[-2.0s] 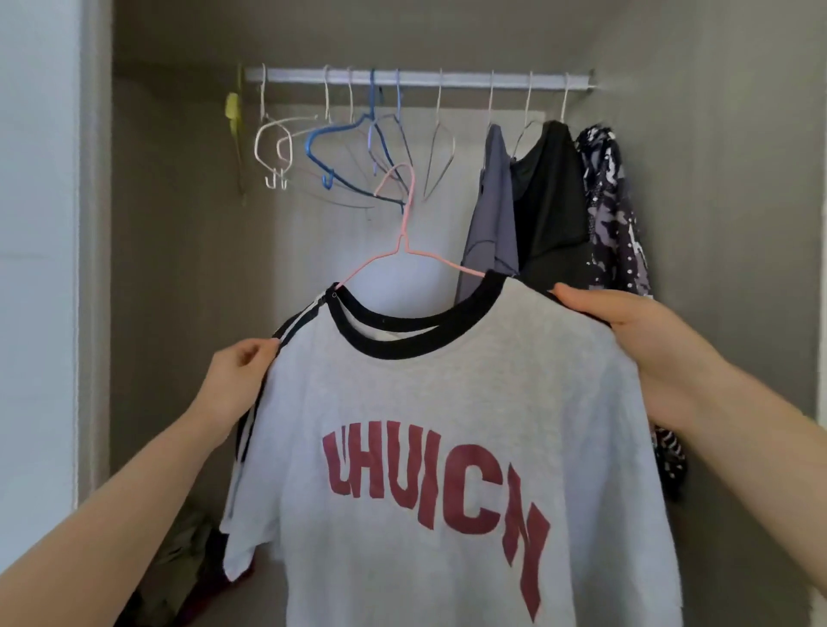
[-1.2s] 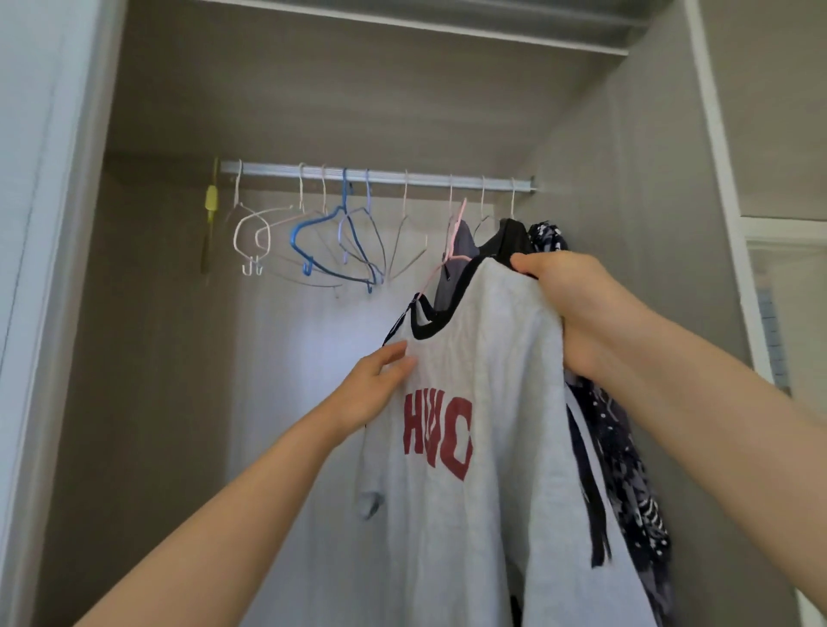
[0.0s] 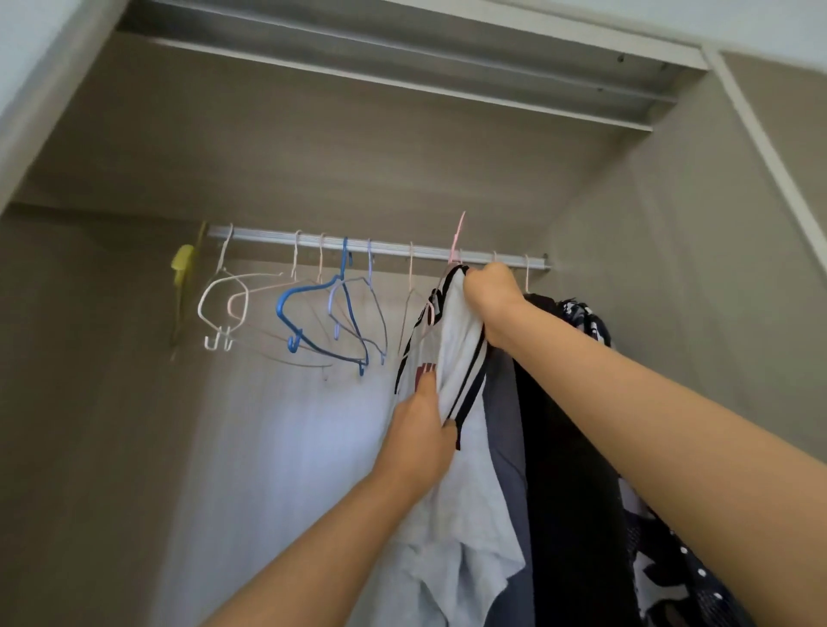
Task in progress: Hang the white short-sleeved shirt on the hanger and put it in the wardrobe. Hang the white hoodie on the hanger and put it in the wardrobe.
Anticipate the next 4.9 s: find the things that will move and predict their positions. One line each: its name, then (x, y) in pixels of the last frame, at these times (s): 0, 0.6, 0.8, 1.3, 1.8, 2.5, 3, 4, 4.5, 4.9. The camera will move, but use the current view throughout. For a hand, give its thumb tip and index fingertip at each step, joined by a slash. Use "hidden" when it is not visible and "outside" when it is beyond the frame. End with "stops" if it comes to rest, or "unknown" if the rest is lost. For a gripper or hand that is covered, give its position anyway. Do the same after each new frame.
white T-shirt with black trim and red letters: (452, 465) (449, 469) (455, 478) (452, 510) (452, 569) outside hidden hidden hidden hidden
pink wire hanger: (454, 260) (436, 289) (439, 288) (442, 288) (442, 288) hidden hidden hidden hidden hidden
left hand: (445, 414)/(440, 383) (444, 412)/(443, 402) (448, 415)/(446, 403) (424, 479)/(421, 459) (405, 577)/(407, 579) unknown
right hand: (471, 273)/(466, 279) (457, 301)/(448, 305) (452, 308)/(454, 310) (457, 363)/(459, 348) (483, 483)/(482, 439) unknown

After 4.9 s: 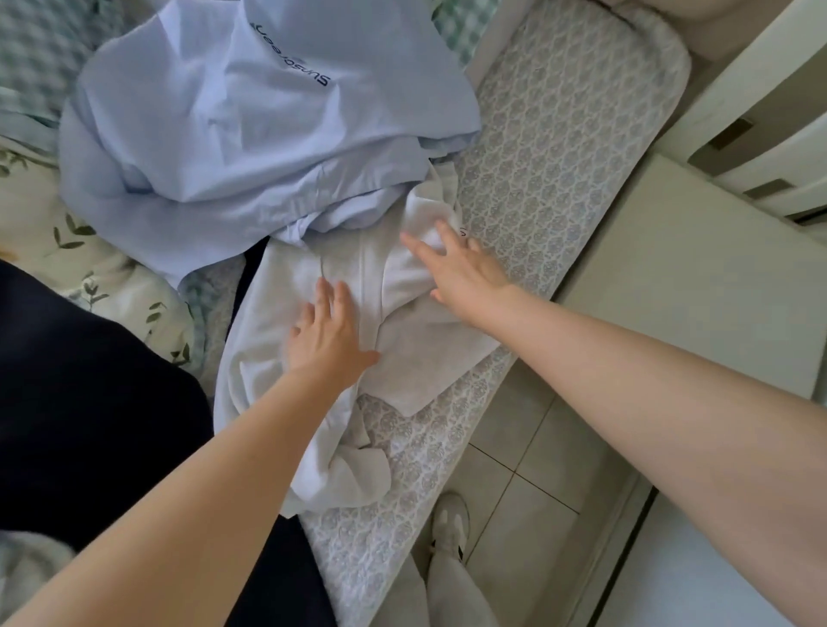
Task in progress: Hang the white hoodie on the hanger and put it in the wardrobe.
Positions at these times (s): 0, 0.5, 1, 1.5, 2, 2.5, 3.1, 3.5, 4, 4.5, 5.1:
white sweatshirt with red script: (362, 330) (351, 334) (339, 374) outside outside hidden hidden hidden hidden hidden hidden
left hand: (376, 350)/(337, 279) (339, 329)/(363, 323) (449, 450)/(394, 302) outside unknown
right hand: (447, 284)/(408, 231) (451, 273)/(431, 263) (490, 353)/(451, 320) unknown

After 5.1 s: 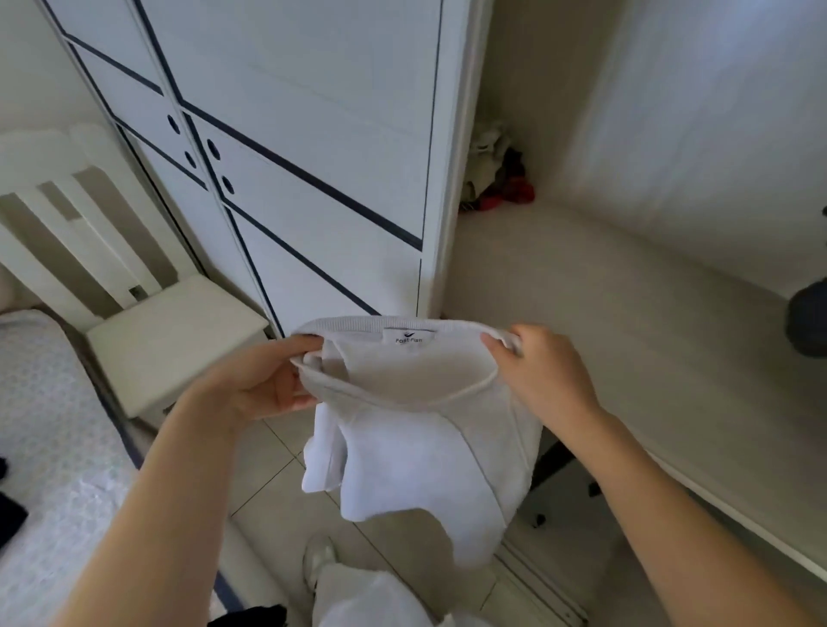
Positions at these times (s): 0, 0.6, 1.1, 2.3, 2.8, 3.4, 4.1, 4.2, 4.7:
white sweatshirt with red script: (420, 433) (572, 438) (680, 423) outside outside outside outside outside (811, 144)
left hand: (332, 351)/(339, 354) (508, 308)/(538, 327) (730, 212)/(695, 242) unknown
right hand: (485, 334)/(523, 362) (720, 397)/(697, 390) outside unknown

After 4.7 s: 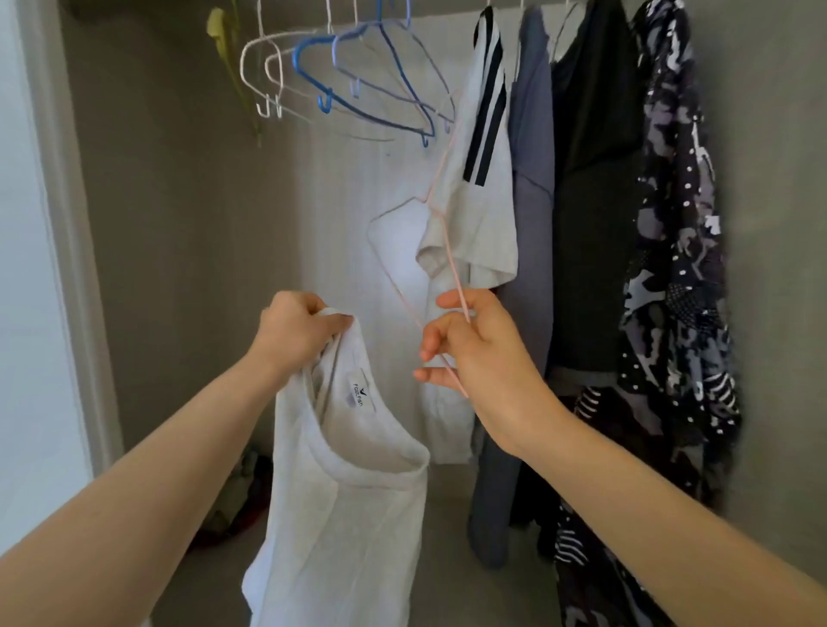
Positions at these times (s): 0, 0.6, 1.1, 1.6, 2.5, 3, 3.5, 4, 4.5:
white sweatshirt with red script: (342, 498) outside outside outside outside outside outside outside outside
pink wire hanger: (424, 252) (465, 552) outside outside (409, 522) (390, 526) (248, 523) (299, 515) (335, 436)
left hand: (347, 315)/(327, 333) (266, 514)/(242, 563) (189, 610)/outside (215, 587)/outside (318, 467)/(309, 495) (327, 475)/(311, 503) (188, 514)/(183, 552) (253, 502)/(243, 540) (111, 470)/(59, 554)
right hand: (448, 321)/(433, 302) (538, 545)/(534, 591) (574, 552)/(572, 606) (484, 571)/(473, 625) (550, 494)/(525, 564) outside/(358, 616) (424, 614)/(456, 604) (374, 564)/(376, 578) (429, 496)/(436, 492)

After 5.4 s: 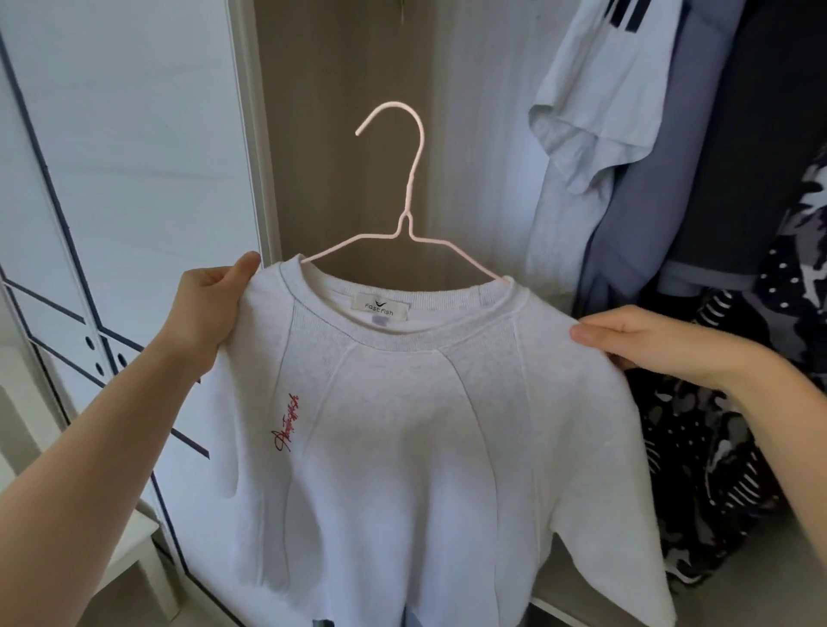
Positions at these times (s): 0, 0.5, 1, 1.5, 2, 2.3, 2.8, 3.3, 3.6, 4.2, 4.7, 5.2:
white sweatshirt with red script: (420, 452) (405, 451) (477, 350) (492, 232) (428, 177) (485, 155) (526, 98) (538, 103) (544, 114) (540, 139) (489, 161) (489, 161)
pink wire hanger: (404, 243) (404, 247) (409, 100) outside outside outside outside outside outside outside outside hidden
left hand: (256, 250)/(251, 287) (267, 259)/(256, 308) (336, 247)/(336, 241) (430, 102)/(428, 57) outside (477, 70)/outside (504, 17)/outside (528, 15)/outside (543, 47)/(546, 13) (508, 109)/(517, 98) (380, 173)/(387, 151) (180, 376)/(190, 352)
right hand: (576, 339)/(552, 360) (545, 322)/(513, 335) (624, 119)/(589, 143) outside outside outside outside outside outside outside (445, 139)/(450, 104) (256, 371)/(250, 350)

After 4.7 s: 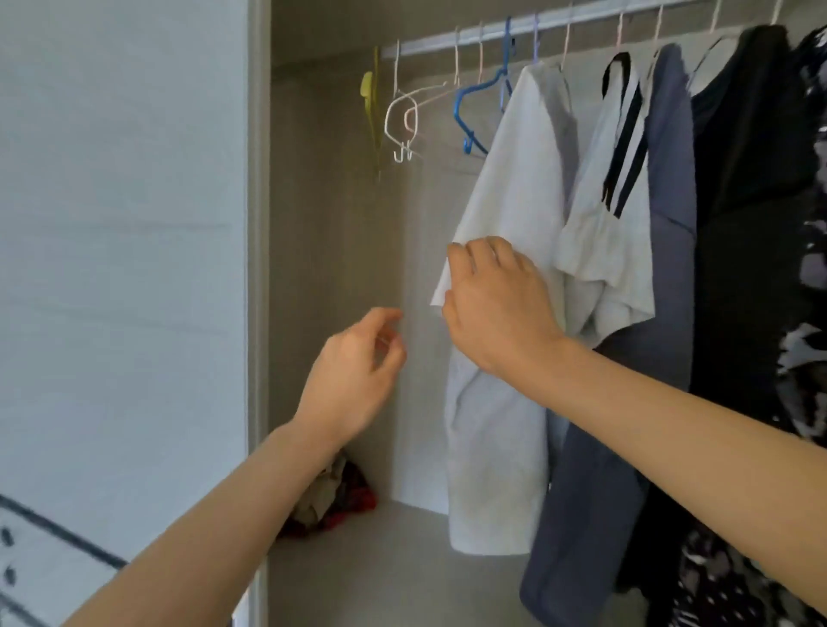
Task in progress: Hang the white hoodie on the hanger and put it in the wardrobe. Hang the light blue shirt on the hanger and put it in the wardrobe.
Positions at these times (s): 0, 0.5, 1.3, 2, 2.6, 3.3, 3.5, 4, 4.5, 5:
left hand: (398, 335)/(403, 311) (127, 612)/(144, 565) outside unknown
right hand: (460, 302)/(463, 271) (235, 584)/(229, 552) outside outside unknown

